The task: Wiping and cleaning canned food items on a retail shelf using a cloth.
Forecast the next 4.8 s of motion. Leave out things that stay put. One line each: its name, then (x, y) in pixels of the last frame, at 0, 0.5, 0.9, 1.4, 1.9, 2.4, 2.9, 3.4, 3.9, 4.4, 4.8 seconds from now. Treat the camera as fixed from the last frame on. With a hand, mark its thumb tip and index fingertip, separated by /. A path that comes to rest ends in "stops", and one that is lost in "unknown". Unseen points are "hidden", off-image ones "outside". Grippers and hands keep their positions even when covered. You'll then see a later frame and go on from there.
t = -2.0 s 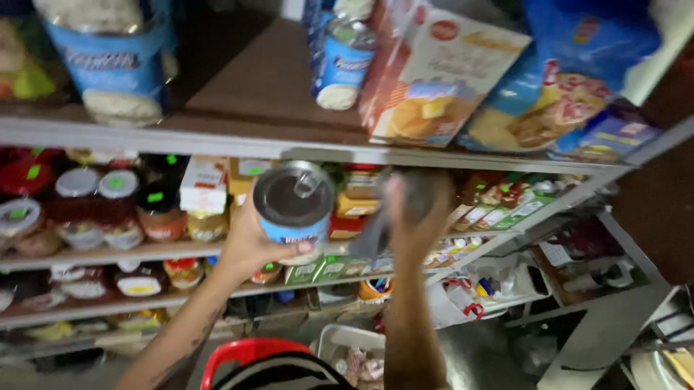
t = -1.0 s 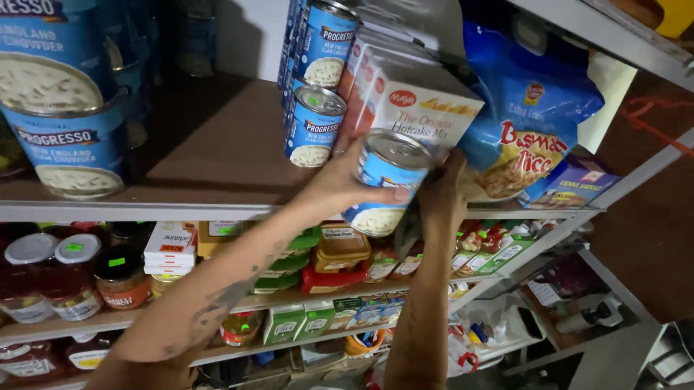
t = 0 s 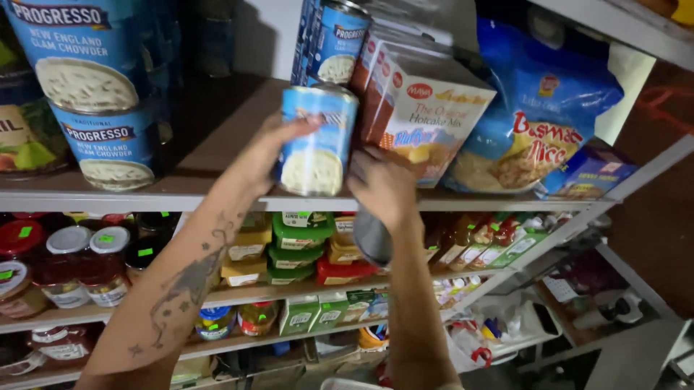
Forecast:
blue Progresso soup can: (317, 141) (320, 134) (282, 254) (236, 276) (230, 279) (230, 278) (224, 271) (225, 278) (232, 283) (235, 285) (227, 276)
gray cleaning cloth: (372, 235) (358, 230) (362, 251) (244, 269) (272, 281) (209, 278) (251, 280) (285, 288) (254, 272) (239, 273) (241, 236)
left hand: (318, 132)/(327, 117) (325, 115)/(337, 117) (290, 302)/(272, 214) (248, 299)/(219, 250) (252, 294)/(224, 249) (215, 264)/(225, 256) (187, 257)/(223, 244) (201, 278)/(202, 247) (252, 310)/(231, 259) (256, 305)/(234, 254) (202, 266)/(214, 247)
right hand: (354, 174)/(357, 153) (335, 182)/(349, 174) (401, 211)/(399, 196) (235, 286)/(238, 255) (289, 258)/(290, 238) (185, 312)/(176, 312) (241, 298)/(245, 266) (305, 277)/(295, 274) (260, 270)/(255, 266) (248, 268)/(243, 262) (249, 256)/(238, 243)

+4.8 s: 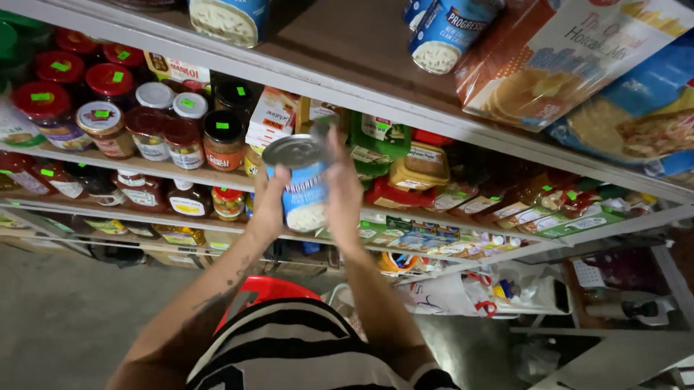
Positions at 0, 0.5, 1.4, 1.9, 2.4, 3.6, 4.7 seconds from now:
blue Progresso soup can: (299, 183) (296, 180) (295, 182) (300, 183) (305, 174) (304, 189) (313, 178)
gray cleaning cloth: (325, 146) (303, 229) (306, 161) (328, 165) (331, 182) (332, 176) (344, 212)
left hand: (281, 168)/(289, 151) (290, 200)/(273, 147) (284, 175)/(281, 156) (271, 149)/(293, 153) (318, 175)/(288, 142) (304, 178)/(297, 156) (328, 192)/(300, 139)
right hand: (331, 169)/(319, 152) (331, 184)/(307, 180) (285, 180)/(321, 140) (334, 163)/(323, 171) (340, 186)/(339, 170) (325, 178)/(343, 142) (348, 185)/(341, 186)

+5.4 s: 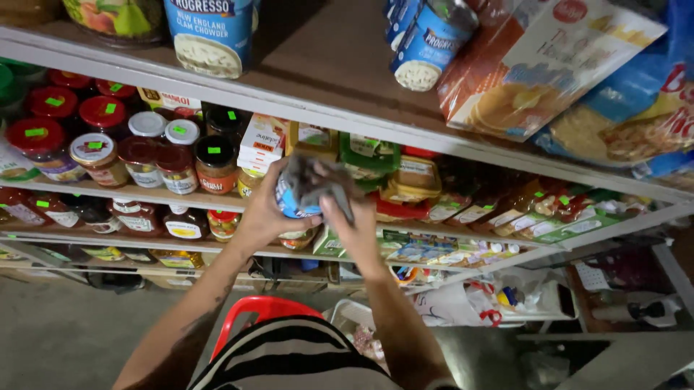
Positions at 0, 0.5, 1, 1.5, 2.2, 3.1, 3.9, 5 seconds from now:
blue Progresso soup can: (297, 195) (292, 195) (593, 71) outside outside outside outside outside
gray cleaning cloth: (319, 184) (323, 218) (437, 163) (493, 71) (470, 85) (452, 88) outside outside
left hand: (321, 223)/(298, 160) (297, 218)/(272, 163) (506, 146)/outside outside (498, 22)/outside (485, 26)/(453, 1) outside outside
right hand: (325, 197)/(318, 178) (341, 199)/(328, 186) (461, 125)/(513, 101) (507, 54)/outside (455, 88)/(511, 46) (439, 96)/(505, 42) outside outside

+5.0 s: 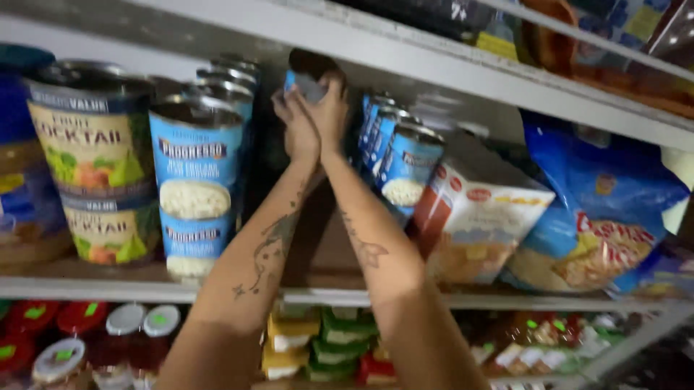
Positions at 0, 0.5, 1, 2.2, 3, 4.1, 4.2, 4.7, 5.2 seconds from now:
blue Progresso soup can: (307, 85) (311, 233) (267, 333) (278, 332) (271, 331) (262, 314) (254, 308) (266, 310) (274, 333)
gray cleaning cloth: (311, 89) (363, 286) (271, 322) (316, 359) (330, 306) (280, 366) (272, 387) (275, 322) (312, 310)
left hand: (288, 91)/(285, 97) (330, 285)/(284, 180) (292, 378)/(269, 312) (266, 317)/(267, 298) (272, 334)/(255, 293) (250, 325)/(235, 290) (243, 313)/(226, 288) (242, 295)/(268, 287) (262, 314)/(266, 299)
right hand: (293, 88)/(325, 77) (338, 274)/(372, 237) (263, 352)/(261, 312) (282, 344)/(310, 291) (337, 303)/(332, 299) (307, 323)/(284, 319) (304, 339)/(295, 336) (271, 353)/(267, 325) (323, 325)/(321, 307)

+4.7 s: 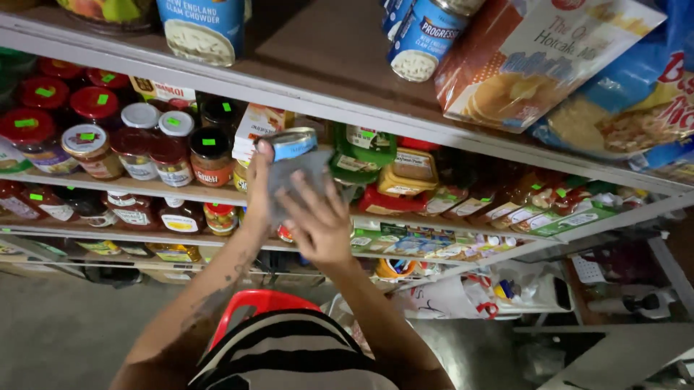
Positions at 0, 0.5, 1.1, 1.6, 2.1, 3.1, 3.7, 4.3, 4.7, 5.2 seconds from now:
blue Progresso soup can: (291, 168) (297, 193) (311, 196) (314, 192) (503, 96) (475, 77) (445, 58) stops
gray cleaning cloth: (299, 182) (338, 177) (324, 186) (344, 163) (504, 149) (482, 123) (384, 21) (340, 2) outside outside
left hand: (262, 149)/(290, 144) (284, 172)/(286, 157) (319, 220)/(309, 169) (296, 178)/(293, 152) (461, 169)/(439, 48) (447, 96)/(433, 50) outside outside outside outside
right hand: (294, 213)/(291, 184) (349, 193)/(348, 175) (319, 185)/(325, 174) (331, 187)/(337, 165) (449, 154)/(514, 123) (494, 109)/(525, 85) outside outside outside outside

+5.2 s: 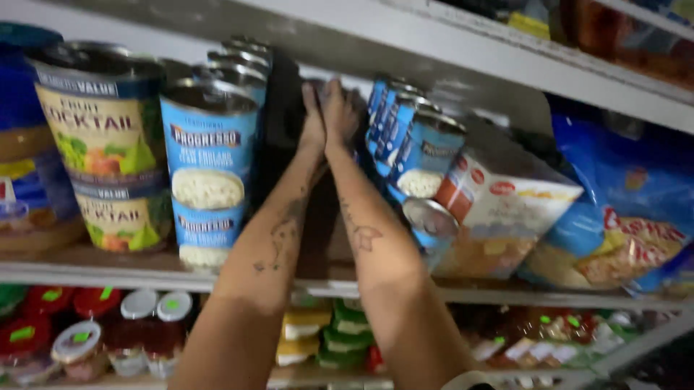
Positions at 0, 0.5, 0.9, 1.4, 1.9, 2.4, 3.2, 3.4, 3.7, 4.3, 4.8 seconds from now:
blue Progresso soup can with green sticker: (318, 106) (325, 153) (299, 349) (288, 352) (294, 346) (279, 340) (280, 335) (295, 345) (304, 326) (284, 346) (292, 343)
gray cleaning cloth: (334, 108) (352, 185) (347, 372) (289, 347) (319, 343) (297, 344) (295, 341) (330, 372) (325, 365) (310, 313) (322, 376)
left hand: (309, 99)/(319, 118) (316, 194)/(279, 139) outside/(297, 321) (304, 374)/(280, 325) (311, 380)/(284, 318) (293, 354)/(275, 315) (284, 333)/(278, 310) (284, 343)/(283, 310) (310, 335)/(286, 296) (284, 330)/(280, 308) (284, 331)/(282, 305)
right hand: (330, 89)/(339, 89) (324, 161)/(368, 128) (353, 360)/(363, 333) (290, 386)/(290, 343) (322, 360)/(330, 345) (307, 364)/(320, 328) (288, 364)/(293, 337) (338, 330)/(314, 322) (337, 342)/(334, 322) (299, 358)/(305, 314) (330, 333)/(320, 311)

